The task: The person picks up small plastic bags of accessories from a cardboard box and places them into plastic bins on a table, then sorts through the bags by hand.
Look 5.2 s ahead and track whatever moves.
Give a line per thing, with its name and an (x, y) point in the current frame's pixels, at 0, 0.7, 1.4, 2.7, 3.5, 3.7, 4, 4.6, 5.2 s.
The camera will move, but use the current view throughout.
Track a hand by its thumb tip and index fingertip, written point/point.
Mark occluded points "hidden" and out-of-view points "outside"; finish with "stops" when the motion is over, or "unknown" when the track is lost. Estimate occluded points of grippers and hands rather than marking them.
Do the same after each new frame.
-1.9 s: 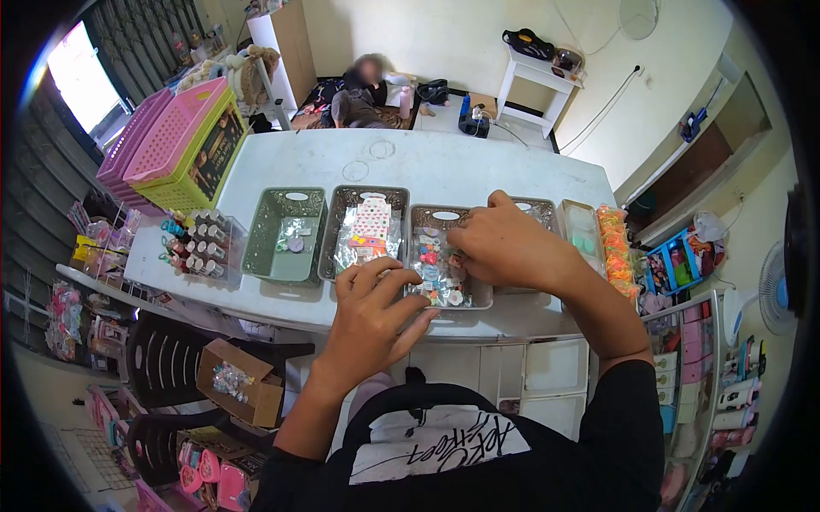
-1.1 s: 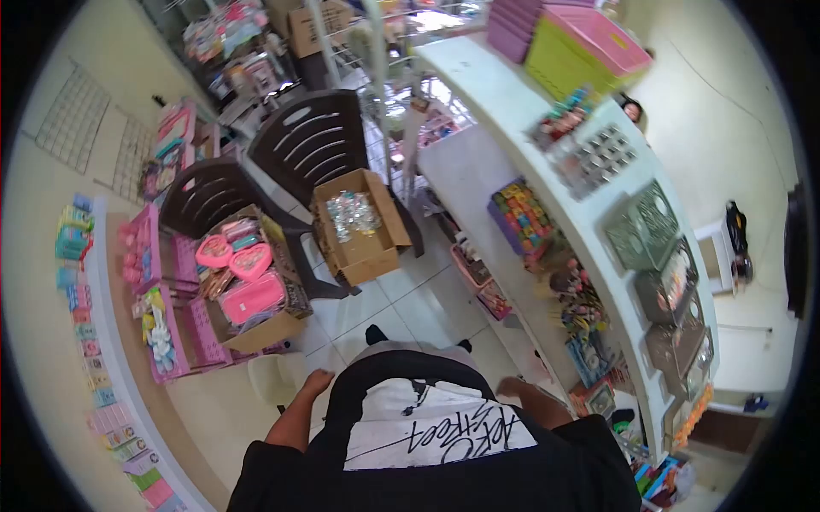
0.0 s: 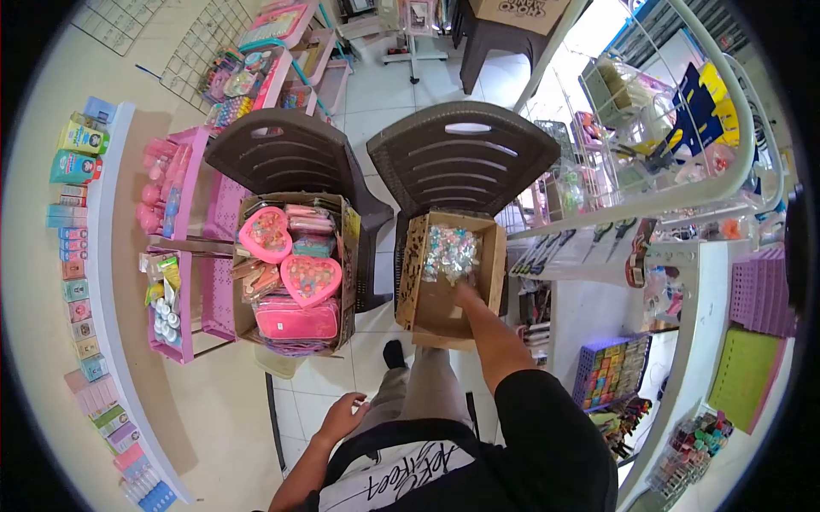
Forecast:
small clear bag with white and dark charms: (464, 278) (426, 322) (381, 367) outside outside outside outside hidden outside
small clear bag with blue and pink charms: hidden hidden (435, 272) outside outside hidden hidden hidden hidden
left hand: (368, 405)/(364, 397) (424, 316)/(432, 312) (375, 362)/(379, 359) outside outside outside outside unknown
right hand: (447, 292)/(460, 270) (434, 353)/(435, 333) (438, 295)/(432, 277) outside outside unknown

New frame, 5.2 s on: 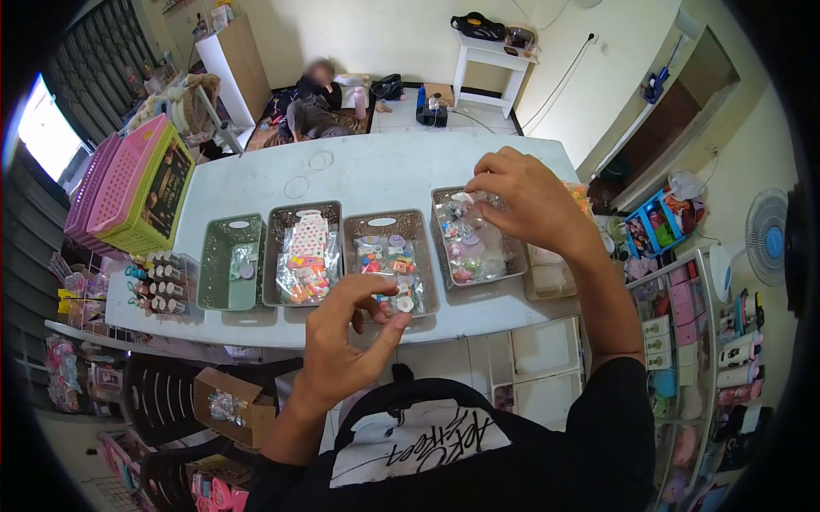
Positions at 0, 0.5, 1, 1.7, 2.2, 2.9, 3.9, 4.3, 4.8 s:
small clear bag with orange and yellow charms: hidden hidden hidden hidden (250, 402) (236, 475) (231, 479) (197, 437) (238, 413)
small clear bag with yellow charms: hidden hidden hidden hidden hidden hidden (199, 435) (196, 441) (309, 304)
left hand: (401, 318)/(389, 287) (377, 361)/(367, 336) (321, 473)/(327, 475) outside (316, 510)/(324, 509) (239, 476)/(242, 471) (224, 478)/(227, 475) (192, 440)/(190, 430) (235, 416)/(229, 406)
right hand: (481, 207)/(476, 192) (480, 218)/(471, 202) (337, 404)/(336, 394) (259, 424)/(262, 419) (259, 417)/(260, 411) (224, 470)/(226, 472) (201, 432)/(196, 426) (198, 440)/(190, 428) (328, 300)/(308, 276)

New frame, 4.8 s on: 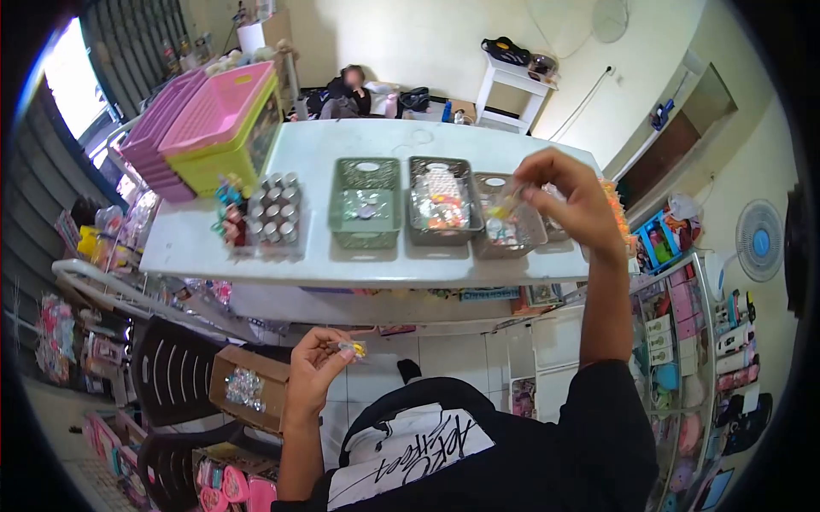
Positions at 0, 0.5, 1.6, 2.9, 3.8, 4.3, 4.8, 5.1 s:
small clear bag with orange and yellow charms: (352, 349) (421, 307) (501, 200) hidden hidden hidden hidden hidden
small clear bag with white charms: hidden hidden hidden hidden (257, 399) (273, 466) (254, 469) (272, 477)
left hand: (349, 353)/(341, 343) (419, 312)/(413, 300) (509, 288)/(515, 247) outside (329, 500)/(335, 500) (271, 461)/(272, 460) (249, 464)/(256, 463) (266, 473)/(273, 472)
right hand: (525, 198)/(514, 179) (527, 194)/(511, 183) (508, 198)/(499, 182) (475, 387)/(467, 385) (256, 405)/(260, 402) (247, 412)/(249, 412) (263, 406)/(254, 400) (273, 402)/(260, 405)

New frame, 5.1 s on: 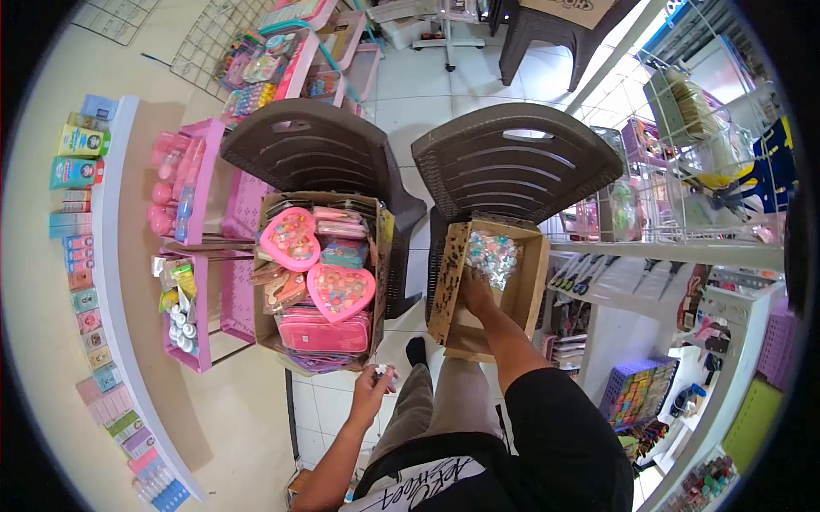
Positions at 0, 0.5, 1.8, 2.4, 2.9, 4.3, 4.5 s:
small clear bag with white charms: (384, 375) (394, 374) outside outside hidden hidden hidden
small clear bag with pastel charms: (470, 275) (480, 294) hidden hidden hidden hidden hidden
left hand: (391, 370)/(393, 371) (398, 371)/(401, 369) outside outside unknown
right hand: (471, 296)/(462, 273) (474, 292)/(478, 285) unknown

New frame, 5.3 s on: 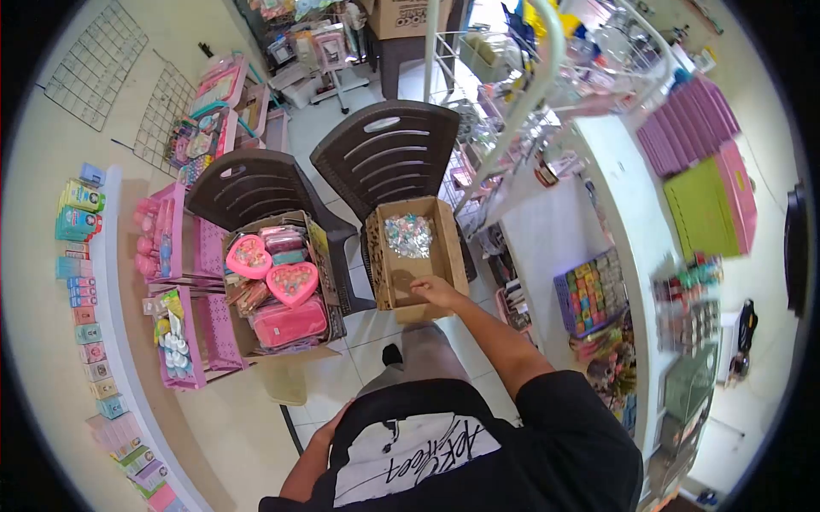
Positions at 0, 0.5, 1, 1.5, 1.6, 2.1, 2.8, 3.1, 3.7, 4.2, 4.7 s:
small clear bag with pink and green charms: hidden (397, 236) (407, 246) (391, 308) (388, 317) (372, 354) (444, 337) (522, 416) (642, 486) (667, 483) (687, 457)
small clear bag with round blue charm: hidden hidden hidden hidden hidden (413, 268) (493, 313) (588, 416) (690, 465) (692, 481) hidden
left hand: (355, 406)/(359, 408) (378, 387)/(374, 386) (378, 360)/(374, 357) (389, 303)/(393, 311) (383, 314)/(391, 321) (367, 349)/(374, 350) (444, 332)/(447, 330) (528, 412)/(530, 407) (637, 486)/(646, 486) (665, 484)/(671, 482) (658, 481)/(672, 477)
right hand: (414, 290)/(411, 287) (395, 252)/(396, 245) (406, 257)/(410, 241) (408, 275)/(404, 277) (405, 281)/(401, 274) (406, 282)/(410, 262) (504, 318)/(505, 313) (588, 427)/(598, 412) (690, 472)/(697, 463) (685, 489)/(694, 479) (689, 460)/(694, 452)

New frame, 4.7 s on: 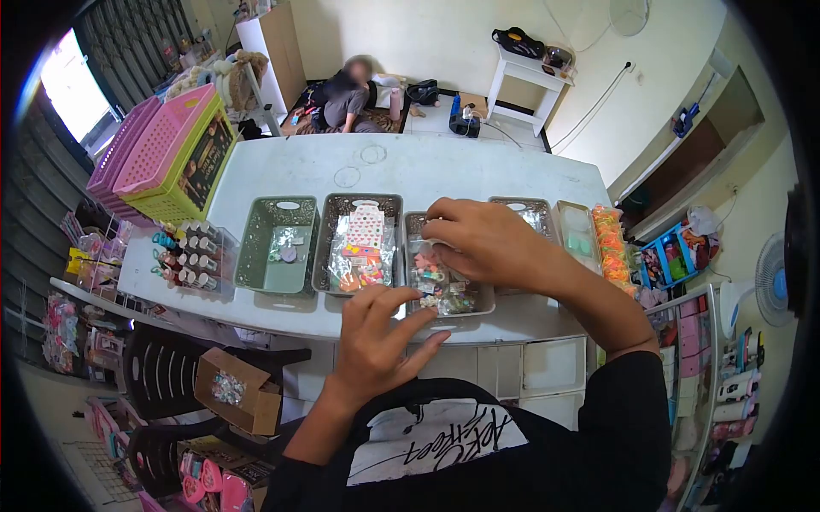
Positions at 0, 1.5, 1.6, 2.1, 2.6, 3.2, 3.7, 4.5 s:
small clear bag with round blue charm: hidden hidden hidden hidden hidden hidden (205, 421) (175, 424)
small clear bag with round blue charm: hidden hidden hidden hidden hidden hidden (201, 412) (172, 413)
left hand: (432, 333)/(427, 313) (353, 404)/(352, 392) (349, 395)/(347, 385) (310, 492)/(318, 497) (316, 500)/(334, 496) (308, 489)/(319, 490) (208, 430)/(219, 423) (178, 422)/(179, 415)
right hand: (440, 254)/(435, 238) (437, 274)/(438, 257) (433, 272)/(436, 255) (296, 419)/(295, 411) (276, 421)/(290, 416) (251, 403)/(248, 395) (215, 427)/(204, 413) (176, 419)/(169, 405)

